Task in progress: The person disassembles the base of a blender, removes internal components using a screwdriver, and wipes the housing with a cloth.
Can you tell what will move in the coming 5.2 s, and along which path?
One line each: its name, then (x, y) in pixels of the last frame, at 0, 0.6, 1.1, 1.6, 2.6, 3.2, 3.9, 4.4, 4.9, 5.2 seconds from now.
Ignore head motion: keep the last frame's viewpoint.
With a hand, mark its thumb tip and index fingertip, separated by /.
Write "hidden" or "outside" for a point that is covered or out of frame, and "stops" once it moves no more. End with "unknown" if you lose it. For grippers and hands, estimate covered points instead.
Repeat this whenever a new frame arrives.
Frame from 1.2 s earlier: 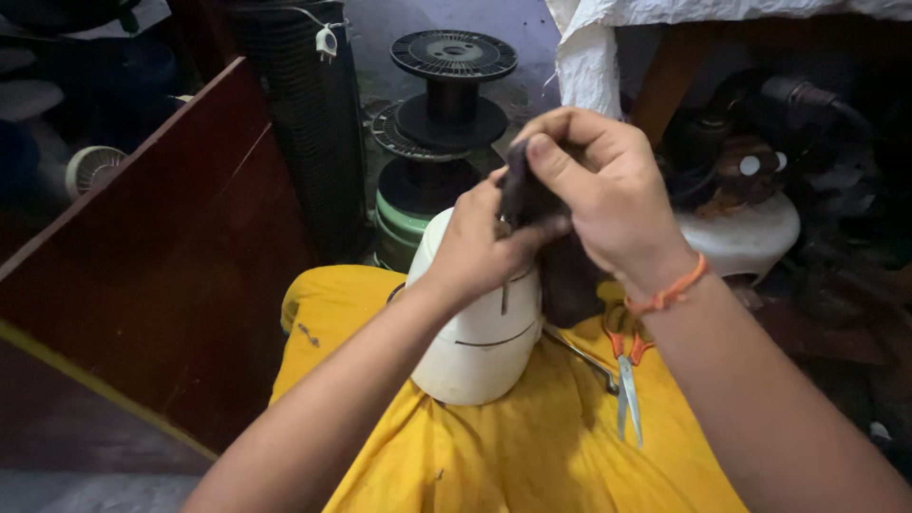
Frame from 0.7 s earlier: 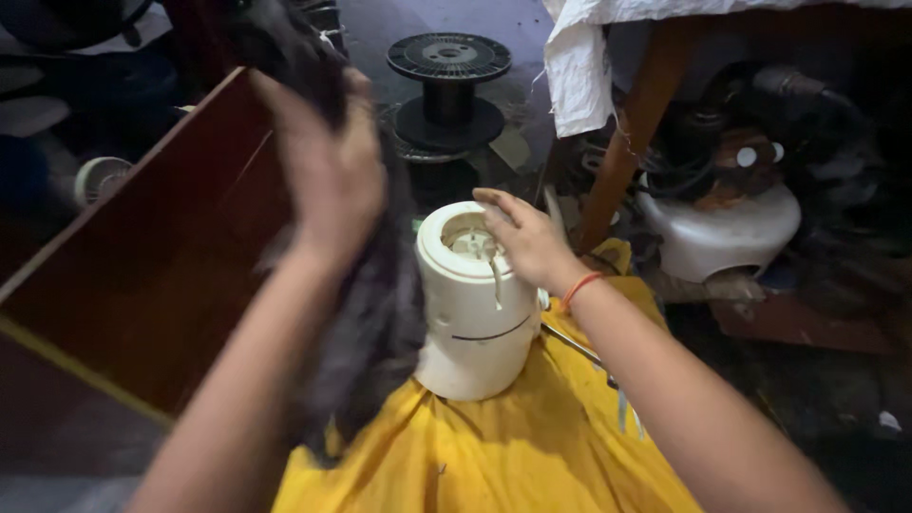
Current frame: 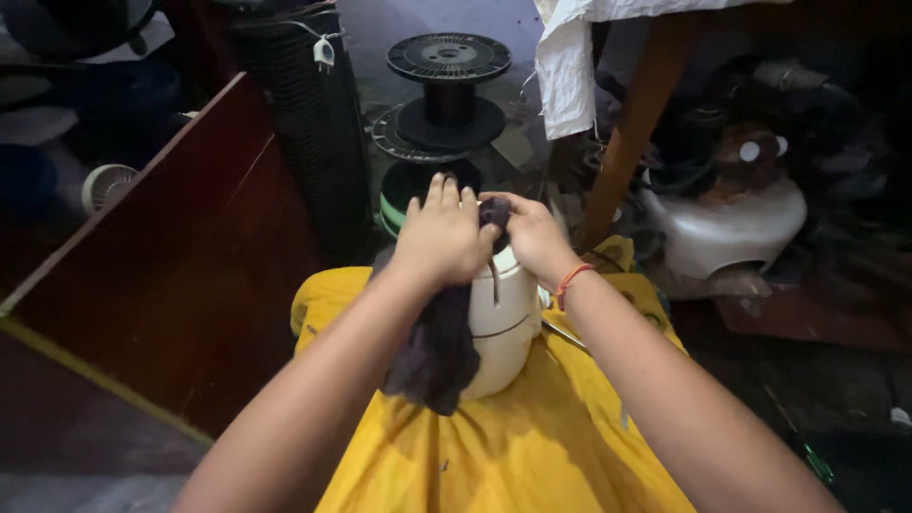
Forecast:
dark cloth: (435, 321) (430, 308) (405, 305) (455, 189) (455, 193) (462, 200) (459, 198) (459, 201) (388, 298) (383, 293)
left hand: (494, 230)/(468, 189) (475, 238)/(486, 189) (426, 195)/(417, 195) (451, 195)/(452, 180) (450, 199)/(453, 192) (454, 201)/(449, 196) (449, 199)/(445, 192) (450, 201)/(447, 193) (447, 198)/(442, 194) (432, 227)/(440, 219)
right hand: (500, 214)/(478, 201) (499, 203)/(485, 195) (485, 219)/(472, 189) (478, 190)/(469, 180) (478, 199)/(473, 191) (474, 195)/(470, 193) (475, 203)/(470, 199) (476, 205)/(472, 199) (494, 188)/(491, 187) (494, 195)/(493, 193)

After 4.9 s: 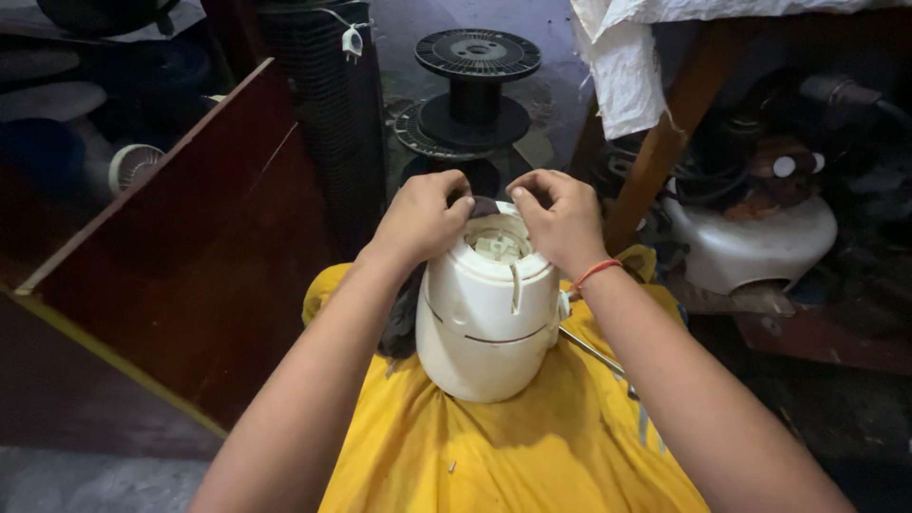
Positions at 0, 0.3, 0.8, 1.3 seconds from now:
left hand: (469, 200)/(464, 195) (453, 228)/(461, 221) (469, 193)/(469, 188) (461, 227)/(462, 222)

